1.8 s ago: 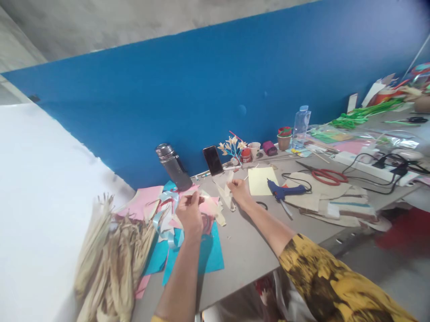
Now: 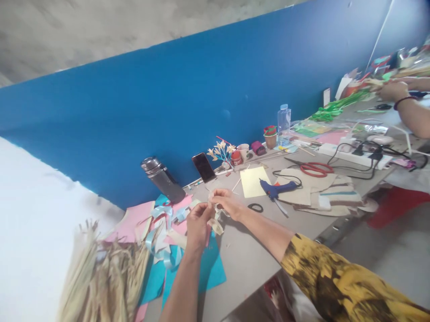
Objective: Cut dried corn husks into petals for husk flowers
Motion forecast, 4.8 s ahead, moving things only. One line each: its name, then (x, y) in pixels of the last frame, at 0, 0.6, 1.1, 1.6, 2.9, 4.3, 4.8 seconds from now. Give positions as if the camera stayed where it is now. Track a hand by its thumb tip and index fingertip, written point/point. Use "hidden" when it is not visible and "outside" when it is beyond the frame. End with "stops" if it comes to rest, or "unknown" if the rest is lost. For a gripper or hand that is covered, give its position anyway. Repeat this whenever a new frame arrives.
small pale corn husk strip: (213, 206) (215, 208) (204, 212) (203, 211) (208, 204) (209, 199) (209, 207)
left hand: (213, 205)/(212, 208) (216, 205)/(213, 209) (206, 204)/(203, 209) (206, 204)/(202, 210) (211, 206)/(206, 208) (209, 206)/(205, 204) (214, 211)/(214, 209)
right hand: (212, 201)/(213, 201) (213, 199)/(214, 205) (235, 184)/(234, 185) (227, 196)/(225, 195) (207, 206)/(211, 204) (212, 194)/(215, 196) (210, 202)/(210, 204)

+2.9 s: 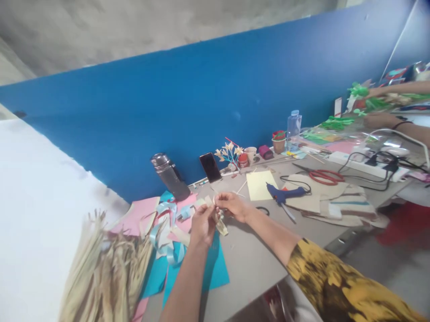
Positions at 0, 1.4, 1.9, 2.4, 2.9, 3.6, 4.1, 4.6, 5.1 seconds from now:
left hand: (217, 206)/(212, 208) (215, 206)/(211, 204) (220, 211)/(220, 209) stops
right hand: (213, 205)/(217, 204) (220, 194)/(221, 196) (217, 201)/(217, 204) (219, 197)/(219, 199) (217, 200)/(217, 203) (215, 203)/(218, 205) stops

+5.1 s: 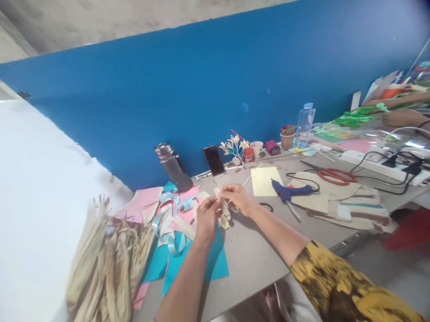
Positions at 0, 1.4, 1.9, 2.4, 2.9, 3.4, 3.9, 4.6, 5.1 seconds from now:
black-handled scissors: (265, 207) (265, 207) (265, 207) (257, 209) (262, 205) (239, 220) (241, 221) (253, 231) (261, 233)
small pale corn husk strip: (218, 195) (214, 196) (210, 196) (211, 199) (213, 192) (221, 188) (227, 193) (229, 199) (233, 203)
left hand: (223, 200)/(220, 202) (216, 198)/(212, 201) (213, 197)/(209, 201) (212, 198)/(208, 202) (205, 194)/(202, 197) (216, 191)/(214, 196) (226, 194)/(221, 198) (231, 199)/(226, 202) (240, 206)/(233, 210)
right hand: (219, 195)/(222, 198) (217, 199)/(221, 202) (219, 199)/(218, 200) (261, 214)/(264, 209) (261, 210)/(257, 212) (235, 226)/(241, 237) (235, 226)/(242, 239) (252, 235)/(249, 249) (255, 241)/(261, 254)

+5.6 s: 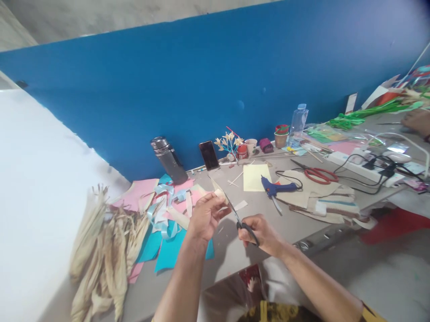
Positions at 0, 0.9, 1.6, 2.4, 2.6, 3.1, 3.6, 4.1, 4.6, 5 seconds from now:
black-handled scissors: (241, 224) (241, 225) (242, 226) (243, 206) (240, 206) (240, 210) (244, 212) (254, 202) (254, 200) (247, 206)
small pale corn husk strip: (220, 195) (222, 198) (225, 204) (225, 217) (226, 217) (230, 222) (232, 222) (235, 212) (233, 203) (224, 204)
left hand: (226, 199)/(222, 202) (226, 203)/(222, 204) (229, 209)/(226, 211) (225, 222)/(225, 224) (227, 224)/(225, 228) (228, 231)/(224, 232) (224, 230)/(226, 231) (231, 219)/(230, 216) (238, 205)/(239, 204) (227, 205)/(224, 209)
right hand: (236, 233)/(244, 245) (236, 233)/(245, 246) (239, 234)/(246, 248) (232, 219)/(231, 213) (229, 220)/(230, 211) (230, 226)/(233, 215) (235, 227)/(236, 216) (240, 211)/(243, 206) (237, 205)/(243, 200) (237, 214)/(238, 214)

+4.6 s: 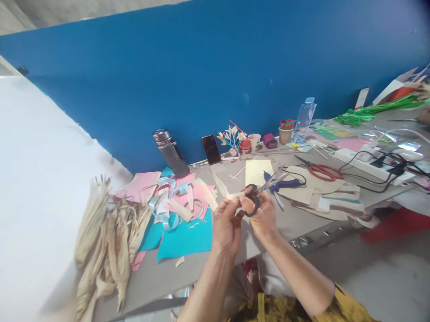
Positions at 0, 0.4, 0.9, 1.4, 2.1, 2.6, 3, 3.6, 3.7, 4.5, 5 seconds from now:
black-handled scissors: (257, 194) (249, 200) (243, 221) (242, 223) (243, 225) (244, 226) (243, 225) (244, 220) (243, 220) (248, 210) (253, 217)
small pale corn husk strip: (235, 197) (226, 197) (223, 197) (221, 197) (221, 199) (225, 209) (222, 210) (232, 205) (229, 205) (214, 195) (222, 188)
left hand: (240, 199)/(241, 198) (228, 198)/(225, 202) (227, 200)/(224, 202) (226, 203)/(224, 206) (228, 205)/(225, 206) (228, 217)/(226, 216) (224, 217)/(221, 218) (235, 207)/(235, 209) (232, 207)/(230, 208) (215, 196)/(213, 199) (221, 189)/(220, 192)
right hand: (239, 199)/(245, 194) (239, 207)/(239, 208) (242, 232)/(242, 239) (239, 232)/(248, 243) (238, 237)/(250, 247) (244, 238)/(252, 249) (243, 235)/(248, 248) (237, 222)/(244, 229) (238, 222)/(241, 228) (251, 219)/(254, 212) (252, 210)/(252, 210)

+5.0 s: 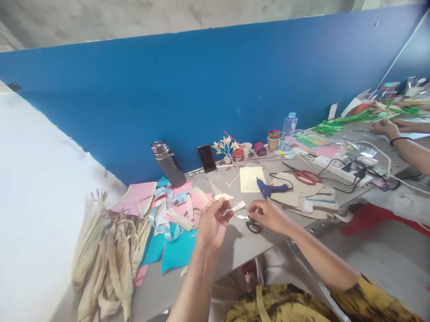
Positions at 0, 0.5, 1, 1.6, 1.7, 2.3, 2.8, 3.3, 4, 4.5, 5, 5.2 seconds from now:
black-handled scissors: (250, 223) (250, 223) (250, 223) (250, 223) (250, 223) (250, 223) (259, 221) (256, 229) (258, 224) (256, 228) stops
small pale corn husk strip: (224, 198) (239, 196) (245, 202) (239, 198) (236, 201) (219, 203) (227, 206) (233, 203) stops
left hand: (223, 199)/(222, 201) (230, 200)/(228, 202) (225, 182)/(220, 178) (235, 197)/(235, 202) (234, 200)/(232, 206) (219, 206)/(217, 208) (226, 208)/(223, 212) (234, 205)/(231, 209) stops
right hand: (249, 215)/(250, 215) (246, 197)/(249, 205) (253, 200)/(257, 208) (243, 197)/(245, 205) (242, 199)/(243, 208) (255, 224)/(256, 222) (271, 229)/(253, 235) (258, 243)/(260, 245) (266, 233)/(257, 243) (258, 237)/(261, 247) stops

